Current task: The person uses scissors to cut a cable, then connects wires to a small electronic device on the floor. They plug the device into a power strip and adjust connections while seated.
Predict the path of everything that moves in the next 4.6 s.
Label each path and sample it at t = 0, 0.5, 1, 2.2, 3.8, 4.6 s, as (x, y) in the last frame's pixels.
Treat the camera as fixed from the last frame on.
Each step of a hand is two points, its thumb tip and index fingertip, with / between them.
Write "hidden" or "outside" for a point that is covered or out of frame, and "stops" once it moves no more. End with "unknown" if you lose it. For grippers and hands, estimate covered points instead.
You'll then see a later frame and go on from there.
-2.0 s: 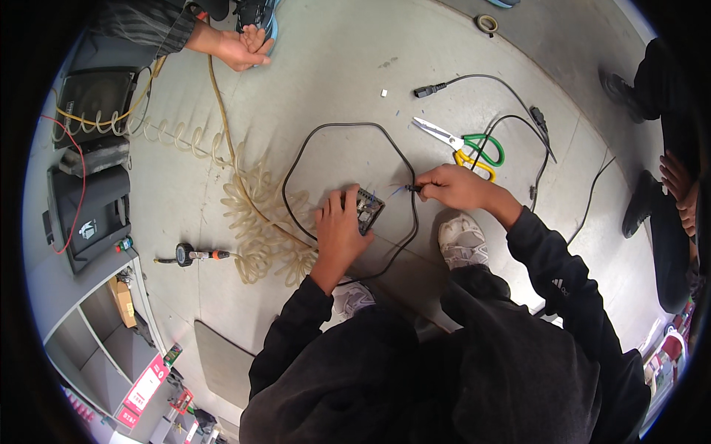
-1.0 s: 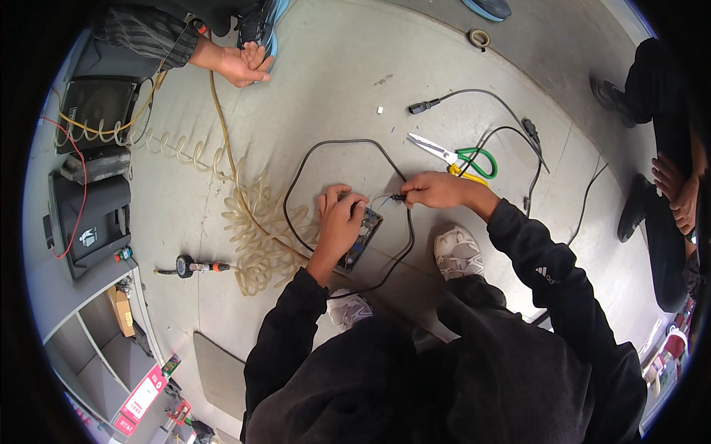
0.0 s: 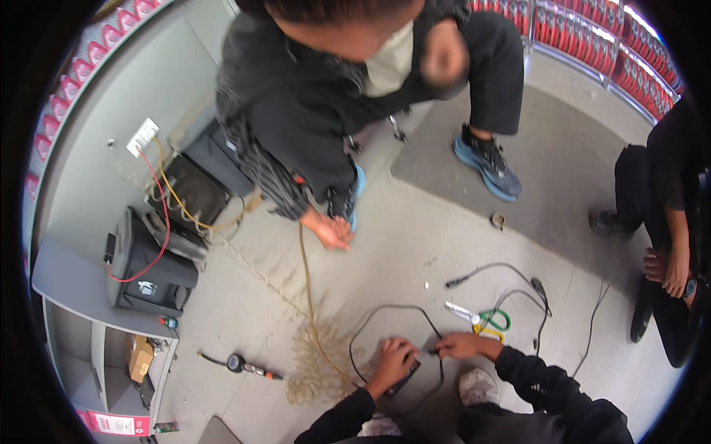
left hand: (413, 355)/(412, 351) (412, 353)/(410, 350) (408, 350)/(406, 347) (411, 357)/(410, 349) (412, 371)/(409, 369) (404, 356)/(402, 352)
right hand: (436, 356)/(434, 355) (428, 353)/(432, 353) (429, 355)/(426, 349) (426, 353)/(423, 355) (424, 354)/(423, 359) (417, 357)/(418, 364)

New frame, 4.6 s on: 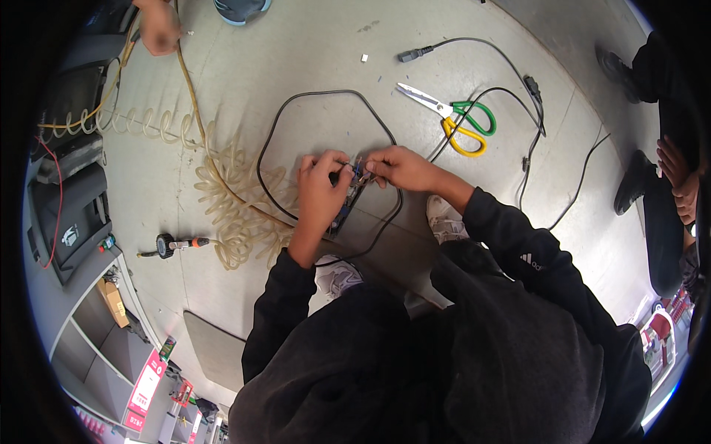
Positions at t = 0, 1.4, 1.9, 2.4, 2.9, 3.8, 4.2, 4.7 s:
right hand: (366, 167)/(369, 177) (365, 173)/(363, 180) (364, 173)/(362, 180) (362, 170)/(360, 176) (360, 165)/(360, 167) (353, 167)/(351, 170) stops

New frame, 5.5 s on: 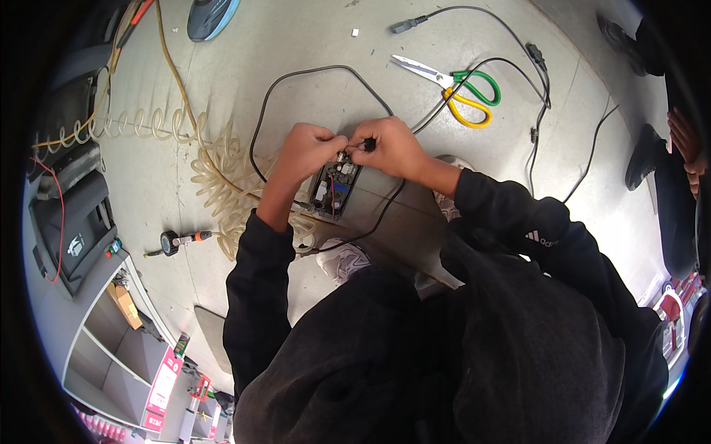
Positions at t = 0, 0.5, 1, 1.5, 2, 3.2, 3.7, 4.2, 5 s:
open charger with circuit board and attached lead: (334, 185) (333, 188) (337, 189) (348, 163) (347, 161) (346, 164) (344, 188) (339, 185) (337, 185)
black power cord with plug and stripped wires: (494, 59) (493, 58) (495, 56) (498, 43) (496, 42) (493, 69) stops
left hand: (342, 141)/(337, 151) (334, 159)/(331, 155) (335, 160)/(338, 153) (354, 165)/(345, 150) (357, 160)/(352, 157) (355, 158)/(344, 150) (350, 153)/(344, 154) (345, 157)/(340, 158) (339, 159)/(342, 161)
right hand: (353, 155)/(353, 148) (353, 163)/(350, 154) (355, 156)/(351, 156) (365, 142)/(359, 138) (371, 139)/(364, 140) (359, 147)/(358, 153) (355, 149)/(353, 153) (352, 156)/(347, 155) (346, 158)/(346, 158)

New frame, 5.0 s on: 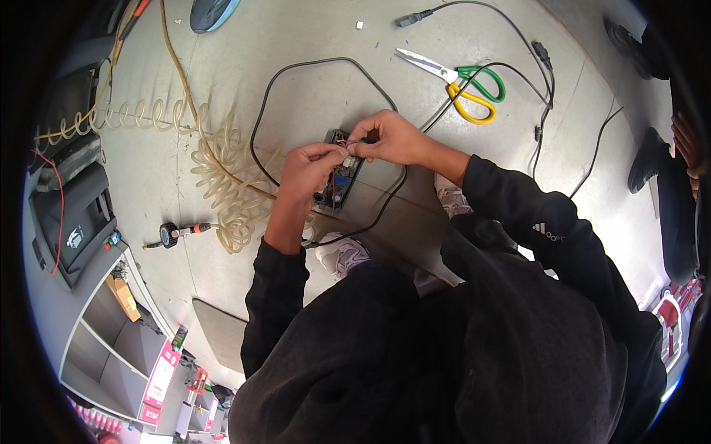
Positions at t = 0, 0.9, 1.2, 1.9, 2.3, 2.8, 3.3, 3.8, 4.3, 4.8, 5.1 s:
open charger with circuit board and attached lead: (339, 178) (342, 179) (344, 174) (349, 175) (349, 175) (349, 176) (350, 176) (350, 173) (348, 161) (351, 158) (357, 156)
black power cord with plug and stripped wires: (497, 63) (497, 62) (496, 59) (497, 62) (497, 62) (496, 60) (496, 60) (495, 61) (497, 51) (506, 42) (510, 39)
left hand: (342, 152)/(344, 154) (339, 152)/(343, 164) (325, 156)/(324, 151) (340, 159)/(336, 156) (341, 162)/(345, 167) (341, 163)/(337, 161) (342, 165)/(340, 166) (344, 160)/(340, 158) (361, 172)/(357, 160) (372, 175)/(368, 164) (369, 164)/(369, 150)
right hand: (349, 151)/(348, 151) (351, 157)/(350, 151) (352, 158)/(350, 154) (354, 158)/(350, 153) (354, 161)/(350, 154) (356, 158)/(352, 155) (357, 159)/(353, 155) (356, 158)/(354, 155) (362, 150)/(364, 148) (386, 144)/(386, 137) (388, 144)/(389, 133)

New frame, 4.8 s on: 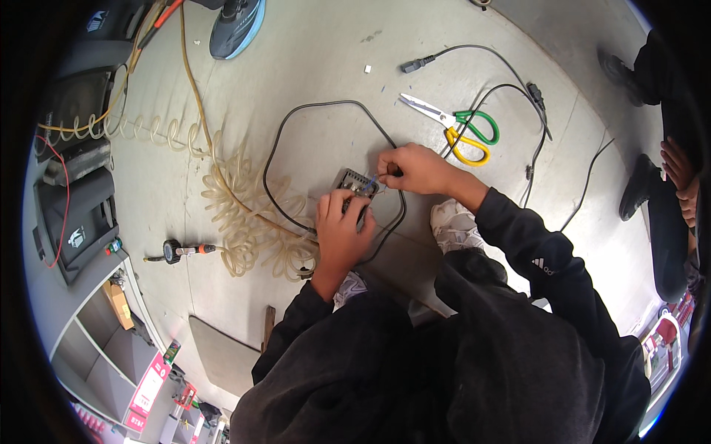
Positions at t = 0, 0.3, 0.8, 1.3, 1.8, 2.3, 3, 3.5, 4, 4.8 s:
open charger with circuit board and attached lead: (354, 194) (360, 193) (351, 189) (331, 184) (253, 272) hidden hidden hidden hidden hidden
black power cord with plug and stripped wires: (502, 85) (506, 82) (510, 85) (491, 87) (457, 93) hidden hidden hidden hidden (635, 400)
cut-off black cable with plug: (529, 172) (529, 172) (529, 172) (526, 178) (562, 279) hidden hidden outside (539, 394) (520, 393)
left hand: (373, 212)/(369, 201) (371, 201)/(371, 188) (360, 206)/(365, 186) (341, 208)/(351, 186) (267, 303)/(269, 283) unknown
right hand: (387, 183)/(388, 176) (389, 183)/(390, 172) (537, 121)/(540, 117) (550, 97)/(557, 92) (664, 256)/(670, 232) unknown

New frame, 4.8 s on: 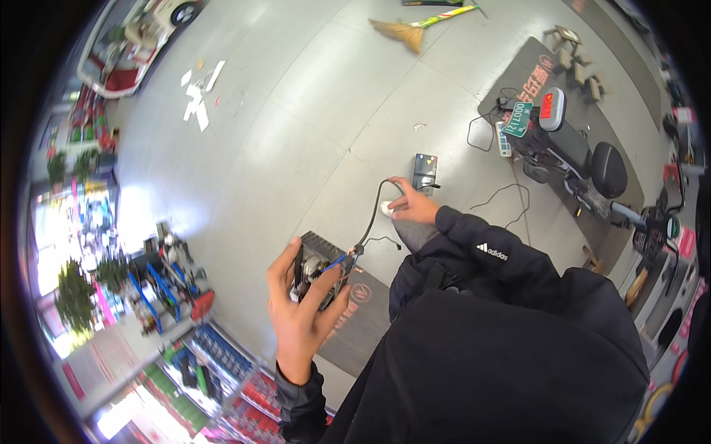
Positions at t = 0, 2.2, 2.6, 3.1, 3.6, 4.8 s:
open charger with circuit board and attached lead: (319, 270) (566, 41) (544, 81) (532, 90) stops
black power cord with plug and stripped wires: (384, 183) (488, 59) (481, 73) (469, 71) (480, 76) (484, 75)
left hand: (341, 289)/(332, 271) (559, 33)/(564, 41) (542, 78)/(541, 81) (532, 86)/(529, 88) stops
right hand: (394, 215)/(390, 178) (488, 53)/(483, 56) (498, 69)/(488, 67) (487, 71)/(480, 64) (511, 76)/(508, 78) (523, 84)/(521, 86)

